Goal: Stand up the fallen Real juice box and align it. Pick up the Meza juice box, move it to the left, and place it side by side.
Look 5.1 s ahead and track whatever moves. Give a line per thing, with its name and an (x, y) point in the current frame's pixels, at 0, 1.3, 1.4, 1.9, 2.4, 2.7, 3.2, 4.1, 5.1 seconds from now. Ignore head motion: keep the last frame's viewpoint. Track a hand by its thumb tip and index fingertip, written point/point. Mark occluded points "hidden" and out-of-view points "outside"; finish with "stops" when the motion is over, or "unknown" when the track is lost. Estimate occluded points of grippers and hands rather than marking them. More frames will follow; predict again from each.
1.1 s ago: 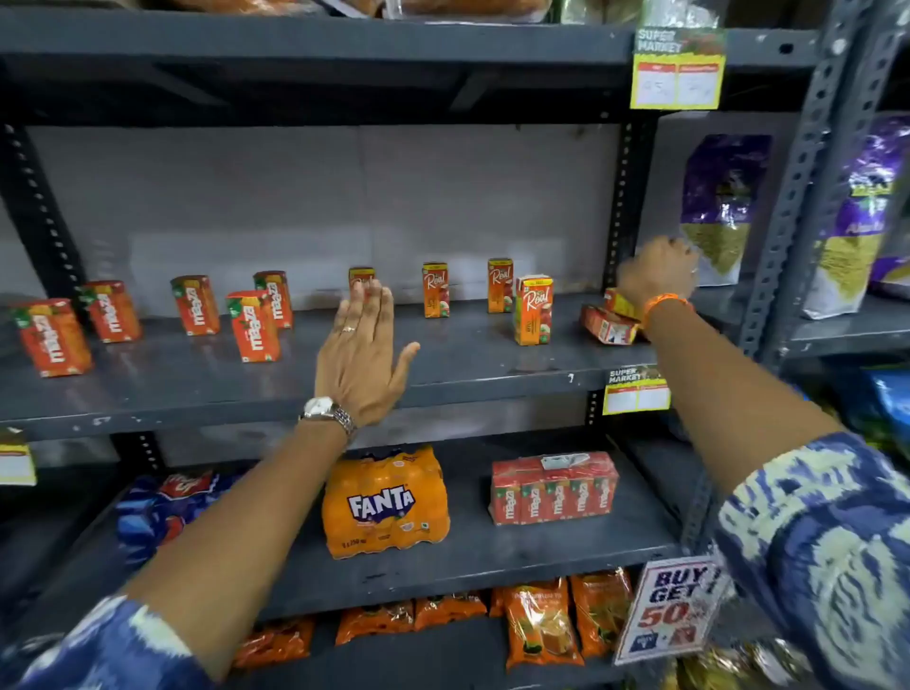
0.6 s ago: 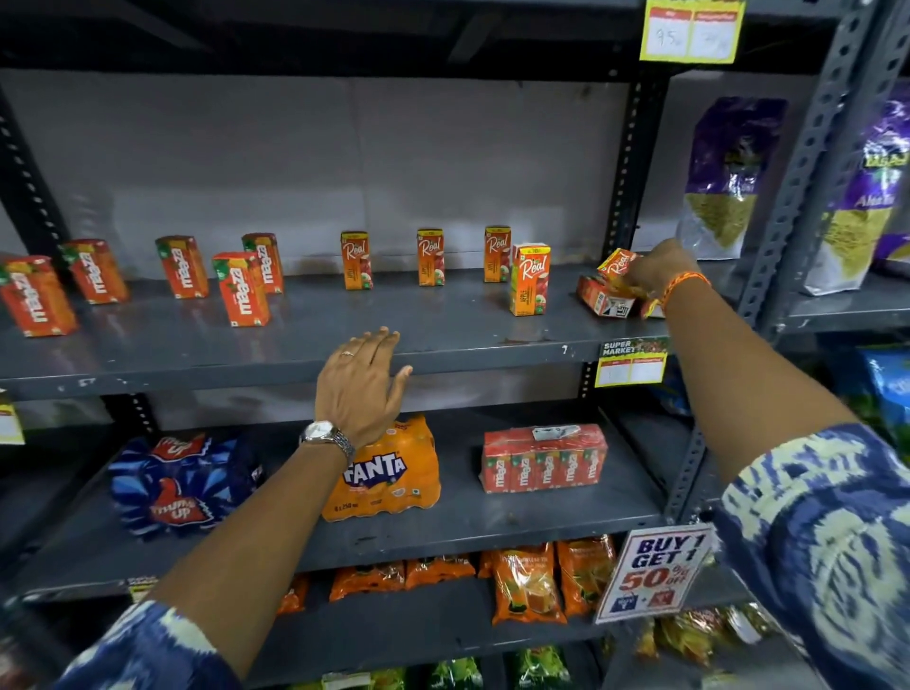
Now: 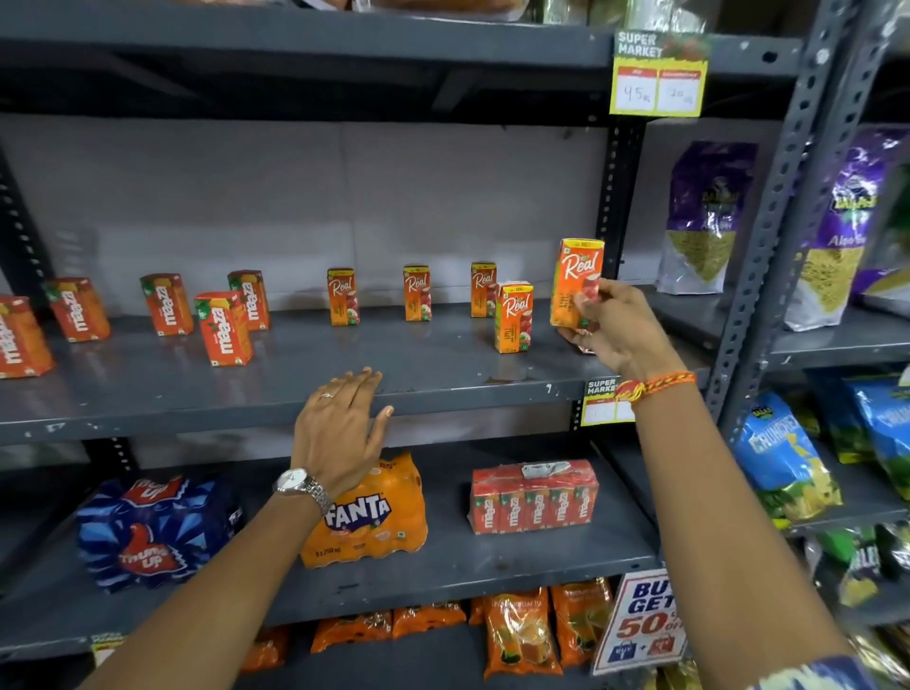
orange Real juice box: (576, 282) (413, 322) stops
red Maaza juice box: (576, 339) (576, 339) (576, 339) (576, 339) (555, 340) (563, 315) (505, 281) (81, 333) (104, 338)
left hand: (384, 409)/(369, 381) (339, 402)/(319, 383) (344, 400)/(324, 383) (357, 403)/(339, 383) (355, 405)/(338, 383) (357, 406)/(339, 382) (319, 408)/(302, 383) (31, 427)/(40, 406) (267, 413)/(267, 388)
right hand: (574, 300)/(572, 290) (473, 300)/(463, 293) (528, 285)/(521, 287) (578, 337)/(611, 328) (579, 334)/(587, 328) (575, 339)/(583, 329) (503, 312)/(519, 295) (109, 356)/(133, 327) (444, 277)/(426, 239)

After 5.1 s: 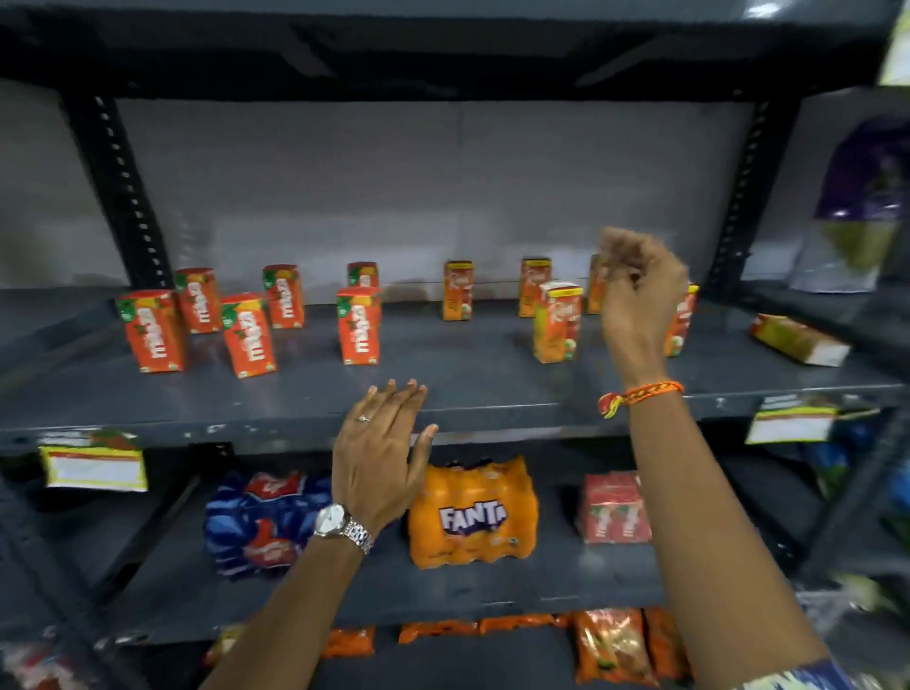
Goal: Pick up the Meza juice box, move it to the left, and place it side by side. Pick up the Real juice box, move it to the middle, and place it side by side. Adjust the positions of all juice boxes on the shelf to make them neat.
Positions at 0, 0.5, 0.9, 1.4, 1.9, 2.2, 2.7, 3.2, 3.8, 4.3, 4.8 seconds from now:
orange Real juice box: (799, 340) (779, 336) (762, 333) (778, 300) (576, 290) (473, 321) stops
left hand: (429, 422)/(416, 393) (507, 415)/(489, 386) (506, 413)/(491, 386) (508, 415)/(491, 387) (427, 418)/(407, 392) (413, 426)/(391, 393) (461, 359)/(427, 316) (488, 361)/(469, 343) (479, 370)/(445, 349) (477, 408)/(431, 377) (279, 370)/(272, 356)
right hand: (624, 279)/(603, 235) (788, 319)/(833, 335) (800, 331)/(808, 329) (787, 321)/(774, 306) (584, 311)/(577, 289) (480, 335)/(483, 318) (567, 338)/(569, 317) (573, 344)/(577, 318) (590, 341)/(612, 308) (639, 347)/(677, 322) (523, 324)/(589, 252)

